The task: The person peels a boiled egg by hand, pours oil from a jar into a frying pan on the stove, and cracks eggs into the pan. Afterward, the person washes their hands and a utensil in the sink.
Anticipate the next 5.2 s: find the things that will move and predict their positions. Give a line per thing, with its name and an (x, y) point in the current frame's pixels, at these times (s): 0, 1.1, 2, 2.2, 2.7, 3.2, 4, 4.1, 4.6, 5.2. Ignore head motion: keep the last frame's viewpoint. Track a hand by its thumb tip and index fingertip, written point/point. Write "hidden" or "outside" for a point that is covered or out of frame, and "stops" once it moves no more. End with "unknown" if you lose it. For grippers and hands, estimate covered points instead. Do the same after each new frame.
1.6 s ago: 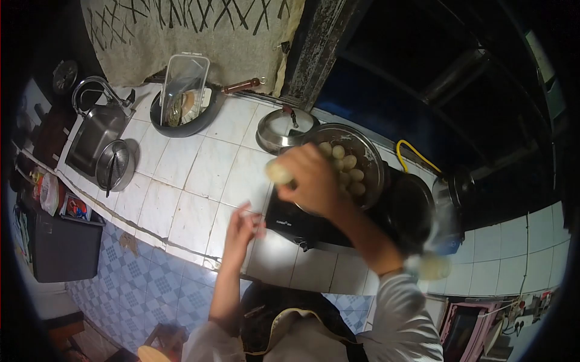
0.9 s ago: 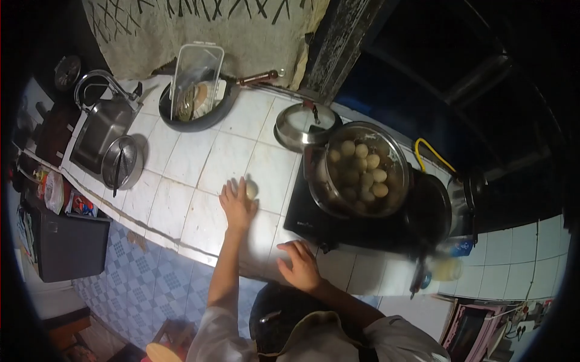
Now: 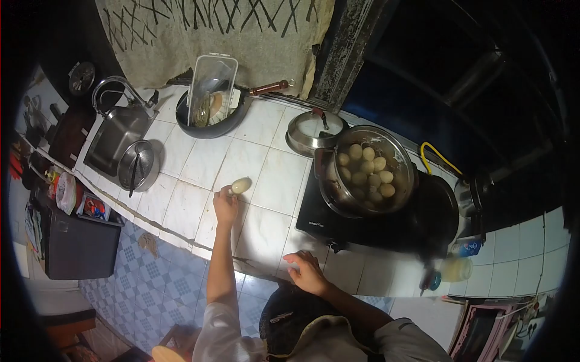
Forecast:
boiled egg: (241, 186) (246, 201) (249, 194) stops
ribbed glass oil jar: (457, 270) (457, 270) (457, 270) (457, 270) (458, 269) (454, 268) (468, 266) (468, 264) (471, 248) (480, 231)
left hand: (234, 197)/(231, 186) (239, 211)/(232, 201) (331, 296)/(338, 288) (336, 307)/(344, 302) (413, 307)/(414, 304) (438, 286)/(440, 283) (463, 280)/(466, 252) (463, 279)/(465, 249) (464, 266)/(461, 248) (475, 246)/(469, 233)
right hand: (290, 267)/(287, 262) (305, 279)/(303, 267) (341, 311)/(337, 301) (377, 312)/(374, 297) (458, 275)/(477, 269) (460, 276)/(468, 259) (482, 272)/(480, 253) (483, 268)/(480, 250) (482, 254)/(483, 220) (486, 231)/(487, 200)

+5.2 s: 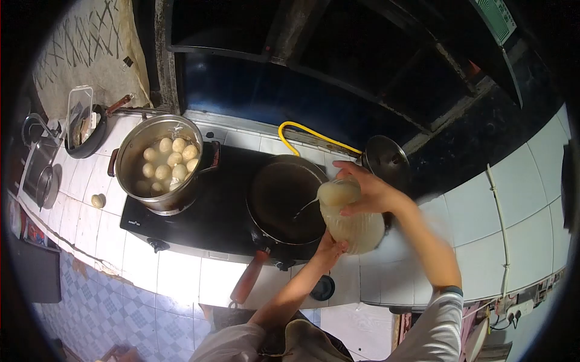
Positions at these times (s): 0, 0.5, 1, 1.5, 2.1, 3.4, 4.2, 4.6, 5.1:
ribbed glass oil jar: (351, 215) (356, 207) (375, 223) (378, 273) (365, 273) (371, 275) (367, 273) (364, 267) (361, 269)
blue smiley jar lid: (322, 288) (322, 288) (322, 288) (322, 288) (322, 288) (330, 293) (375, 271) (374, 265) (373, 266)
left hand: (345, 240)/(342, 221) (354, 234)/(342, 206) (366, 252)/(351, 209) (362, 293)/(361, 252) (351, 288)/(352, 254) (312, 296)/(315, 282) (367, 265)/(377, 254) (366, 260)/(372, 250) (360, 256)/(362, 249)
right hand: (347, 214)/(338, 164) (362, 205)/(347, 154) (399, 229)/(375, 183) (393, 288)/(389, 255) (375, 287)/(374, 262) (324, 306)/(341, 283) (370, 276)/(397, 275) (369, 273)/(395, 273) (355, 288)/(381, 286)

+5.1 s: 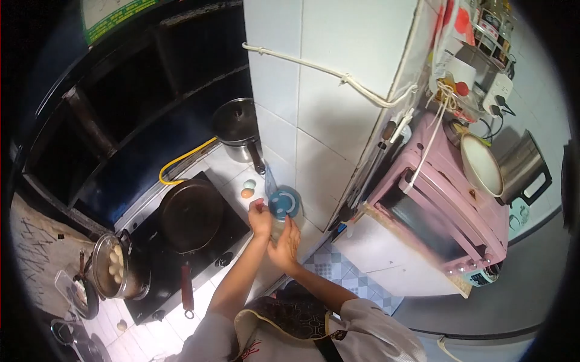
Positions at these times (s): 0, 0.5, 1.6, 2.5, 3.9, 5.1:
left hand: (264, 207)/(261, 200) (263, 228)/(260, 218) (220, 328)/(227, 324) (209, 289)/(209, 288) (199, 282)/(199, 283) (208, 277)/(212, 267)
right hand: (273, 236)/(293, 215) (283, 255)/(290, 234) (278, 270)/(275, 265) (206, 282)/(209, 292) (187, 273)/(190, 281) (243, 195)/(243, 191)

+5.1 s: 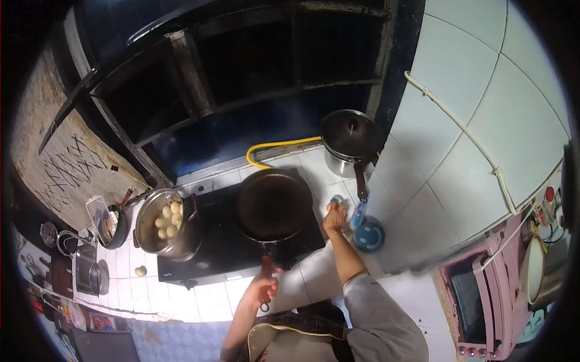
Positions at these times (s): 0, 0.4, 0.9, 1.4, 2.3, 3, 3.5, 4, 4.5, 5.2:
brown egg: (332, 206) (333, 200) (312, 198) (256, 201) (264, 193) (264, 189) (261, 183) (263, 193) (262, 195) (261, 189)
left hand: (272, 281)/(278, 271) (270, 280)/(278, 270) (264, 277)/(272, 269) (258, 209)/(259, 188) (266, 200)/(262, 186) (266, 196)/(261, 184) (263, 189)/(258, 180) (264, 198)/(259, 188) (261, 200)/(258, 189) (254, 196)/(256, 182)
right hand: (330, 209)/(331, 204) (327, 205)/(333, 196) (311, 205)/(311, 189) (267, 197)/(262, 194) (267, 197)/(266, 188) (269, 193)/(265, 180) (265, 187)/(261, 178) (267, 196)/(263, 186) (268, 199)/(261, 189) (273, 192)/(260, 182)

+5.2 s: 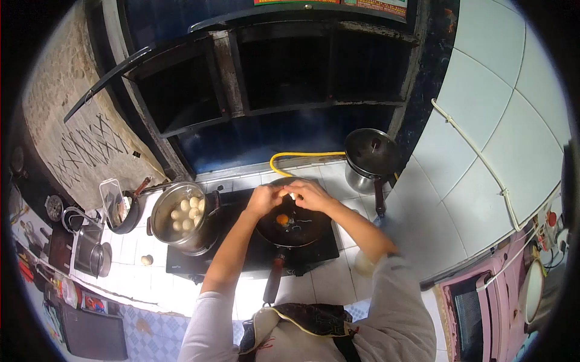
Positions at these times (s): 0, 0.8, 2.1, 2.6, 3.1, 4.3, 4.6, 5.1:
brown egg: (288, 194) (285, 175) hidden hidden hidden hidden hidden hidden
pale blue egg: hidden hidden (354, 211) (362, 206) (335, 216) (295, 183) (302, 185) (312, 189)
left hand: (279, 200)/(282, 186) (275, 183)/(277, 174) (232, 270)/(238, 277) (241, 271)/(247, 276) (236, 272)/(241, 275) (295, 192)/(292, 178) (303, 192)/(299, 180) (307, 195)/(307, 184)
right hand: (298, 198)/(287, 187) (299, 180)/(287, 167) (347, 216)/(356, 210) (365, 211)/(363, 196) (331, 222)/(335, 211) (300, 190)/(296, 181) (306, 191)/(304, 181) (314, 196)/(311, 186)

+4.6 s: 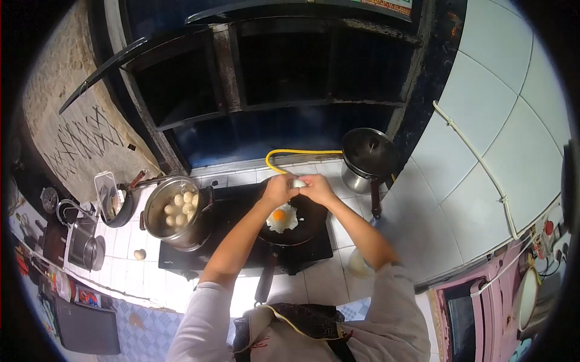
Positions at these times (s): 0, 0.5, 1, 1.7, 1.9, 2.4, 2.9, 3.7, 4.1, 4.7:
pale blue egg: (297, 184) (306, 188) (308, 183) (297, 160) (296, 172) (293, 201) (159, 300) (84, 296) (73, 301) hidden
left hand: (298, 191)/(295, 177) (302, 194)/(303, 182) (298, 187)/(299, 178) (287, 170)/(290, 164) (290, 178)/(290, 174) (281, 199)/(280, 193) (144, 293)/(159, 285) (80, 289)/(86, 294) (67, 295)/(70, 295) (70, 279)/(77, 280)
right hand: (301, 190)/(299, 179) (310, 195)/(307, 184) (312, 188)/(308, 178) (309, 171)/(305, 167) (306, 180)/(304, 176) (298, 216)/(304, 202) (160, 309)/(158, 293) (82, 301)/(79, 293) (71, 297)/(68, 289) (72, 288)/(74, 283)

